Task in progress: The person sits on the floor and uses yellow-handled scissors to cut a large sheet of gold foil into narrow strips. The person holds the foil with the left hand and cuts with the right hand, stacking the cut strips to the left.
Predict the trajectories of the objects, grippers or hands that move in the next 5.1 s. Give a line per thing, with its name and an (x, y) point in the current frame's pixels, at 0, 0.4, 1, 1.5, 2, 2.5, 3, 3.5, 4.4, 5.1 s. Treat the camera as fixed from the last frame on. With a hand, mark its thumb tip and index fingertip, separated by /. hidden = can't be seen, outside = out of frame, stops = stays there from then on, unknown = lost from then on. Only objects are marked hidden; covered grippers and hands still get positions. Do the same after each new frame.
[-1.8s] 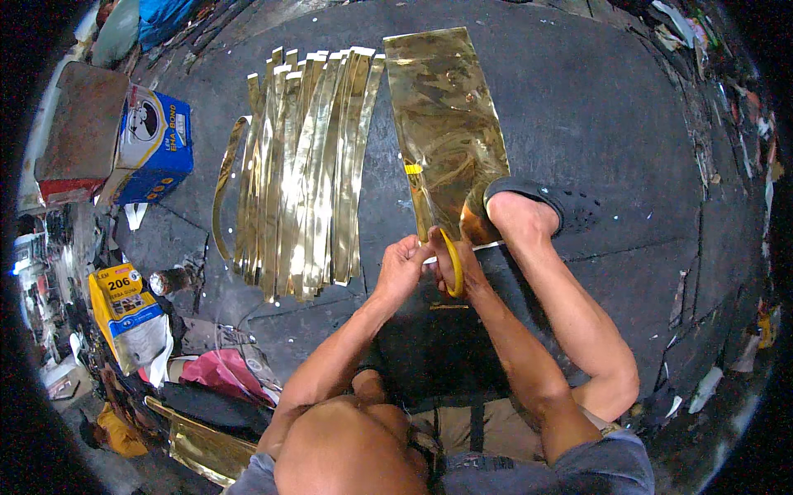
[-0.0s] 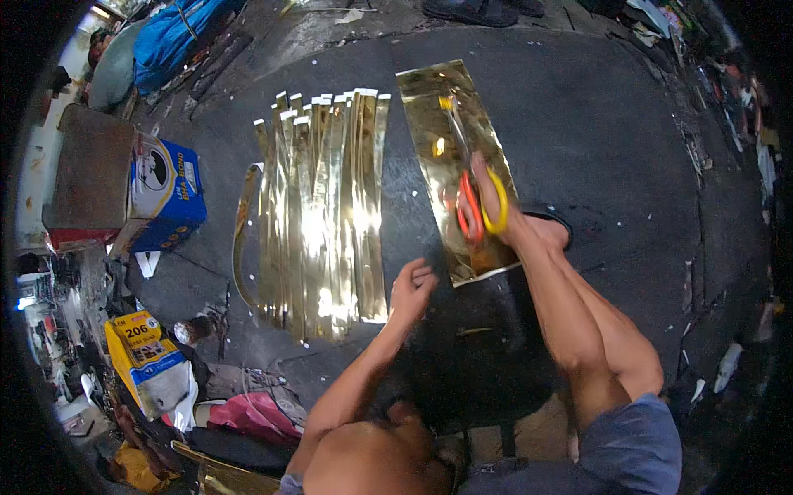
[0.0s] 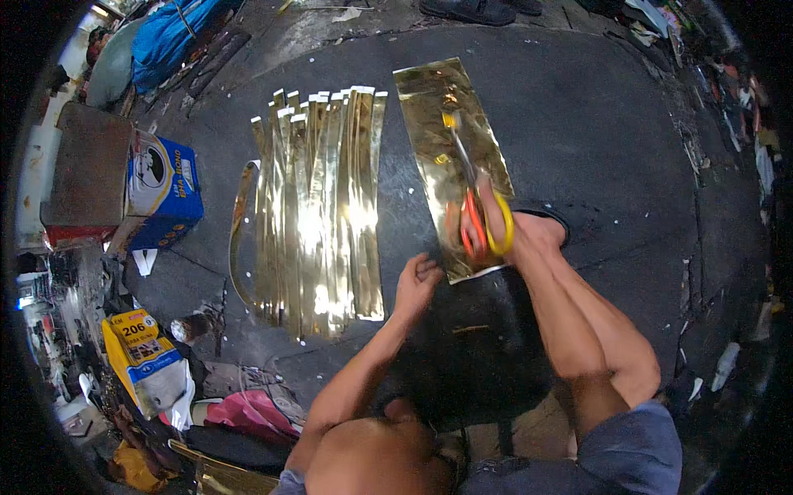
yellow and red handled scissors: (473, 194) (493, 335) (456, 342) (457, 309) (457, 304) (452, 255) (452, 230) (449, 195) (440, 118) (446, 64)
large gold foil sheet: (451, 158) (474, 154) (467, 162) (470, 158) (469, 160) (468, 158) (471, 154) stops
narrow gold foil strip: hidden hidden hidden hidden hidden hidden (440, 212) (442, 200) (434, 164) (441, 166)
left hand: (438, 271)/(424, 251) (441, 236)/(437, 236) (440, 237)/(439, 245) (444, 250)/(436, 259) (445, 257)/(446, 265) (452, 251)/(455, 264) (453, 250)/(453, 266) (451, 251)/(451, 266) (441, 264)/(444, 279) (431, 302)/(429, 313)
right hand: (491, 170)/(471, 215) (507, 334)/(484, 365) (466, 339)/(448, 370) (456, 310)/(449, 337) (454, 307)/(453, 336) (454, 253)/(450, 283) (452, 223)/(447, 259) (440, 189)/(439, 214) (435, 100)/(436, 128) (426, 44)/(423, 82)

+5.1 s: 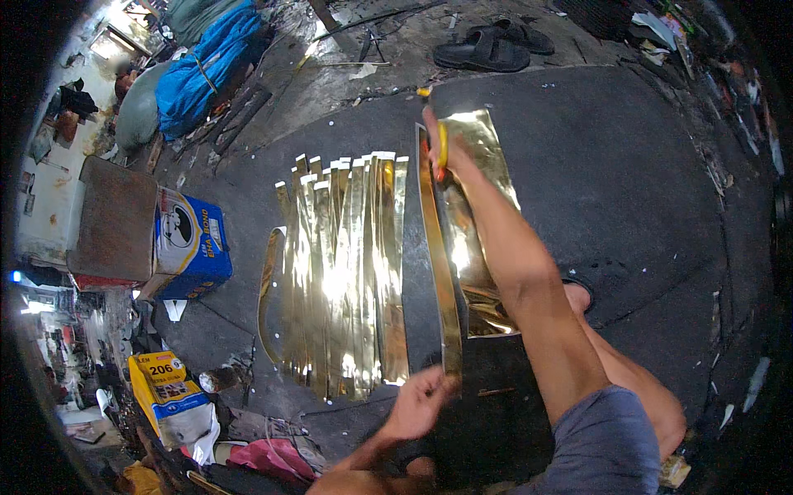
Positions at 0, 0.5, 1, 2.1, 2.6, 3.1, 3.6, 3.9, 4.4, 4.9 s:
yellow and red handled scissors: (435, 134) (517, 256) (484, 421) (473, 390) (474, 386) (476, 375) (471, 350) (462, 327) (453, 296) (438, 245)
large gold foil sheet: (481, 220) (481, 220) (467, 238) (468, 247) (465, 249) (464, 251) (465, 254) (462, 251) (461, 248) (461, 256)
narrow gold foil strip: (437, 250) (360, 261) stops
narrow gold foil strip: hidden hidden hidden hidden hidden hidden hidden (449, 312) (442, 294) (436, 284)
left hand: (438, 382)/(438, 391) (448, 324)/(438, 324) (449, 318)/(445, 327) (457, 338)/(454, 343) (459, 341)/(463, 347) (460, 342)/(467, 346) (462, 341)/(468, 351) (465, 344)/(472, 353) (464, 348)/(467, 361) (462, 357)/(464, 369)
right hand: (412, 116)/(416, 155) (538, 238)/(512, 280) (493, 419)/(482, 448) (467, 396)/(470, 416) (473, 390)/(473, 415) (471, 380)/(477, 404) (465, 353)/(471, 376) (458, 332)/(464, 347) (448, 294)/(451, 306) (434, 233)/(439, 262)

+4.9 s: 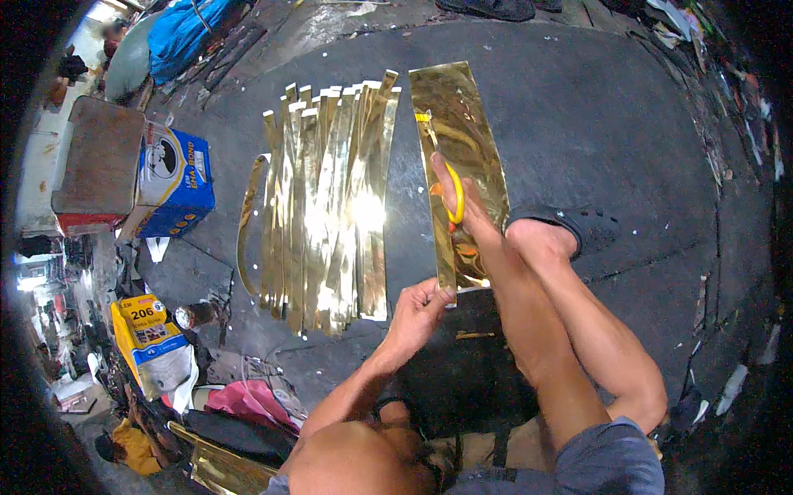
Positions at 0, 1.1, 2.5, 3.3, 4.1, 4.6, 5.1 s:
yellow and red handled scissors: (441, 171) (451, 93) (477, 345) (483, 346) (477, 325) (476, 332) (471, 324)
large gold foil sheet: (463, 167) (463, 167) (474, 180) (472, 173) (473, 177) (470, 180) (468, 193)
narrow gold foil strip: (436, 204) (386, 184) (380, 190) stops
left hand: (454, 287)/(455, 302) (380, 285)/(355, 269) (464, 262)/(463, 272) (459, 253)/(454, 262) (463, 280)/(461, 294) (460, 280)/(465, 288) (459, 290)/(463, 299)
right hand: (439, 156)/(440, 190) (457, 72)/(448, 118) (476, 349)/(472, 378) (484, 351)/(477, 378) (478, 330)/(472, 356) (475, 335)/(474, 360) (471, 326)/(469, 355)

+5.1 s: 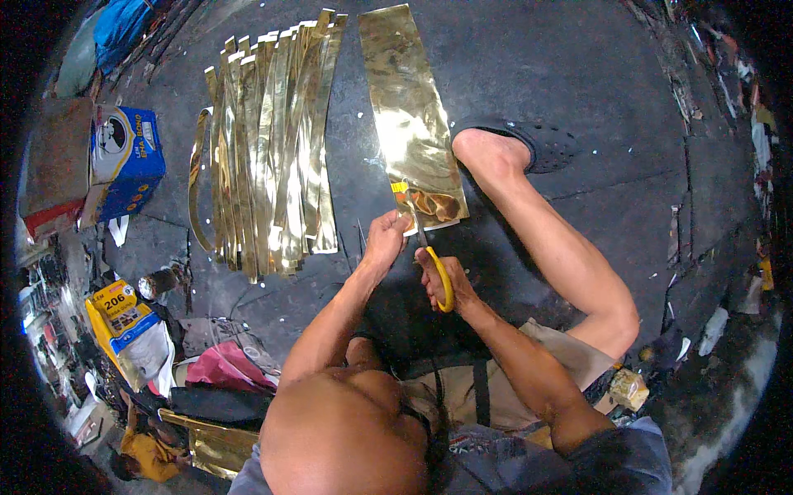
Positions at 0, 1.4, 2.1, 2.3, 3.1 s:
yellow and red handled scissors: (426, 247) (414, 226) (404, 191) (403, 182) (387, 115)
large gold foil sheet: (408, 111) (405, 97) (398, 94) stops
narrow gold foil strip: hidden hidden (387, 169) (387, 163) (378, 138)
left hand: (410, 213)/(416, 223) (400, 204)/(407, 210) (399, 199)/(406, 211) (398, 199)/(406, 210) (391, 202)/(399, 209)
right hand: (425, 248)/(430, 282) (408, 231)/(416, 263) (396, 186)/(409, 225) (395, 180)/(408, 223) (376, 103)/(386, 137)

